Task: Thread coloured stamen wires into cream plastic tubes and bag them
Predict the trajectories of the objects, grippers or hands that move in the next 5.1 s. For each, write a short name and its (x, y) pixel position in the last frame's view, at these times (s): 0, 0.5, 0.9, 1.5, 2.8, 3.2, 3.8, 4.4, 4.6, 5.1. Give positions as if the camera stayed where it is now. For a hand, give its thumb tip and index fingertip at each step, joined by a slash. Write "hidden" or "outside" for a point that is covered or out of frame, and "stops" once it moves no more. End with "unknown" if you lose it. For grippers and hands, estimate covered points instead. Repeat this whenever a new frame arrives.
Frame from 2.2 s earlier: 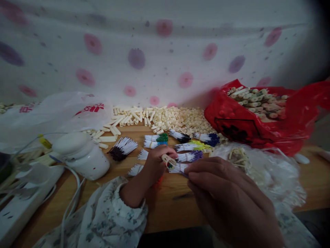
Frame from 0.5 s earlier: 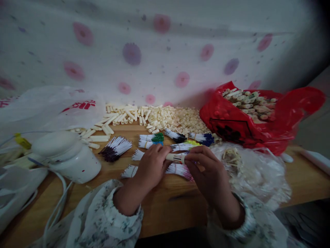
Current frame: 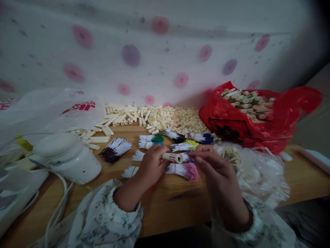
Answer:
cream slotted plastic tube: (172, 158) (160, 154) (161, 155) (171, 158) (162, 160) (163, 163) (164, 163) (173, 162) (173, 160) (175, 157)
yellow-tipped wire: hidden hidden (189, 141) (181, 153) hidden (185, 175) (178, 172) (184, 166) hidden hidden
left hand: (171, 156)/(170, 157) (171, 152)/(167, 159) (172, 152)/(168, 159) (178, 162)/(176, 167) (174, 154)/(172, 158) (170, 157)/(171, 160) (172, 157)/(172, 161) (171, 167)/(176, 150) (170, 163)/(174, 151) (173, 162)/(173, 150)
right hand: (197, 158)/(191, 156) (197, 144)/(194, 144) (193, 143)/(193, 145) (185, 158)/(179, 153) unknown

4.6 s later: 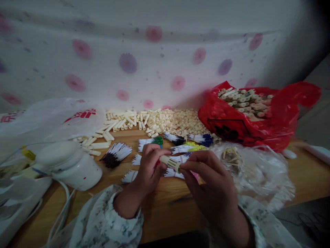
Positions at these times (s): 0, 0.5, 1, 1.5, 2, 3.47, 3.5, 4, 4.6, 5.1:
cream slotted plastic tube: (170, 163) (172, 160) (171, 161) (169, 156) (168, 160) (152, 154) (152, 154) (154, 155) (155, 155) (171, 169)
metal tweezers: (181, 200) (181, 200) (181, 200) (180, 201) (227, 185) (176, 192) stops
left hand: (166, 166)/(171, 154) (169, 165)/(170, 153) (168, 163)/(171, 155) (164, 158)/(170, 159) (167, 160)/(172, 163) (165, 153)/(163, 160) (166, 153)/(163, 161) (167, 155)/(164, 161) (168, 154)/(165, 161) (181, 172)/(181, 174)
right hand: (186, 169)/(181, 170) (186, 168)/(180, 166) (191, 170)/(184, 165) (193, 197)/(186, 203) (218, 184)/(222, 184) (192, 153)/(192, 157) (197, 148)/(197, 151) (204, 139)/(205, 141) (214, 138)/(210, 141) (183, 167)/(178, 166)

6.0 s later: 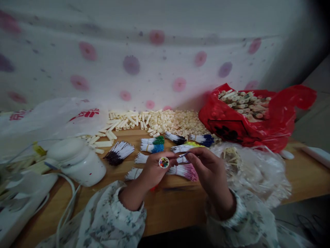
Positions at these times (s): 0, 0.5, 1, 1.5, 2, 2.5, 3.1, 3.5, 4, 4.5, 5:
cream slotted plastic tube: (164, 163) (161, 158) (162, 161) (164, 163) (173, 160) (174, 159) (152, 147) (152, 148) (154, 148) (172, 164) (163, 158)
blue-tipped wire: (180, 156) (175, 158) (176, 161) (177, 168) (181, 163) hidden hidden hidden hidden hidden hidden
left hand: (177, 161)/(179, 158) (176, 161)/(176, 167) (170, 155)/(170, 160) (171, 155)/(172, 161) (176, 168)/(175, 150) (171, 163)/(174, 153) (161, 148)/(160, 150) (160, 146)/(158, 152) (162, 147)/(160, 152) (182, 168)/(180, 171) (179, 164)/(181, 163)
right hand: (188, 155)/(186, 156) (182, 158)/(179, 155) unknown

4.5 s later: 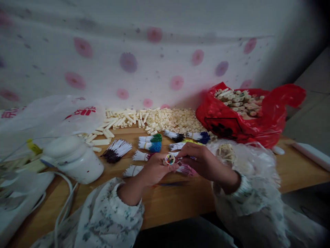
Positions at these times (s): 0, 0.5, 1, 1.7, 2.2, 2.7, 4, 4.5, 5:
cream slotted plastic tube: (169, 160) (160, 155) (164, 159) (163, 156) (164, 155) (165, 155) (167, 156) (153, 148) (151, 147)
black-tipped wire: (179, 159) (179, 153) (177, 152) (189, 169) (176, 162) (180, 160) hidden hidden hidden
left hand: (178, 164)/(176, 167) (176, 160)/(178, 159) (175, 157)/(176, 158) (169, 155)/(169, 148) (167, 155)/(167, 147) (165, 156)/(169, 146) (167, 159)/(165, 146) (161, 145)/(160, 149) (161, 145)/(160, 149)
right hand: (180, 160)/(176, 161) (185, 155)/(182, 148) (183, 155)/(182, 152) (214, 188)/(207, 181) (190, 169)/(183, 166) (194, 168)/(187, 164) (179, 168)/(172, 164) (231, 162)/(226, 162) (224, 161)/(225, 164)

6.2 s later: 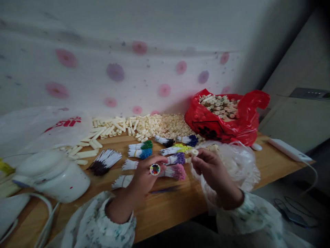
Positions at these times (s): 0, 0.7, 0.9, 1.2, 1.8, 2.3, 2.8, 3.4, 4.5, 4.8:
cream slotted plastic tube: (155, 169) (144, 164) (142, 165) (141, 166) (146, 170) (150, 172) (152, 174) (152, 172) (150, 169) (153, 174)
small cream plastic cap: (194, 154) (168, 159) (168, 160) stops
left hand: (165, 165)/(168, 162) (159, 159)/(161, 160) (158, 159)/(161, 160) (157, 158)/(160, 161) (160, 160)/(163, 162) (158, 159)/(161, 164) (160, 161)/(162, 165) (160, 161)/(162, 165) (159, 161)/(162, 165) (161, 162)/(161, 167)
right hand: (192, 157)/(193, 159) (180, 156)/(181, 154) (176, 160)/(174, 160) (174, 163)/(174, 161) (173, 161)/(173, 159) (171, 159)/(170, 161) (174, 158)/(175, 168) stops

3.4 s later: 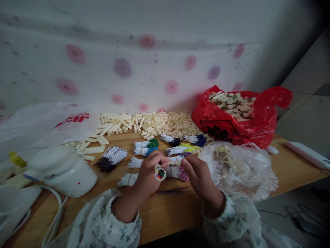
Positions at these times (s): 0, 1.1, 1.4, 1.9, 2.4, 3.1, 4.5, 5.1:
cream slotted plastic tube: (160, 172) (158, 168) (160, 175) (161, 165) (162, 167) (163, 165) (162, 159) (169, 165)
small cream plastic cap: (176, 161) (176, 161) (176, 162) (191, 172) (169, 173) (172, 164) (167, 149) (178, 160)
left hand: (168, 161)/(170, 165) (167, 161)/(170, 165) (169, 162)/(169, 168) (167, 162)/(170, 160) (164, 165)/(170, 164) (159, 166)/(163, 166) (173, 162)/(172, 167) (176, 169)/(172, 173)
right hand: (182, 160)/(183, 170) (182, 162)/(182, 168) (181, 160)/(183, 168) (197, 175)/(198, 174) (174, 175)/(175, 179) (176, 162)/(175, 168) (170, 158)/(166, 142) (182, 156)/(183, 161)

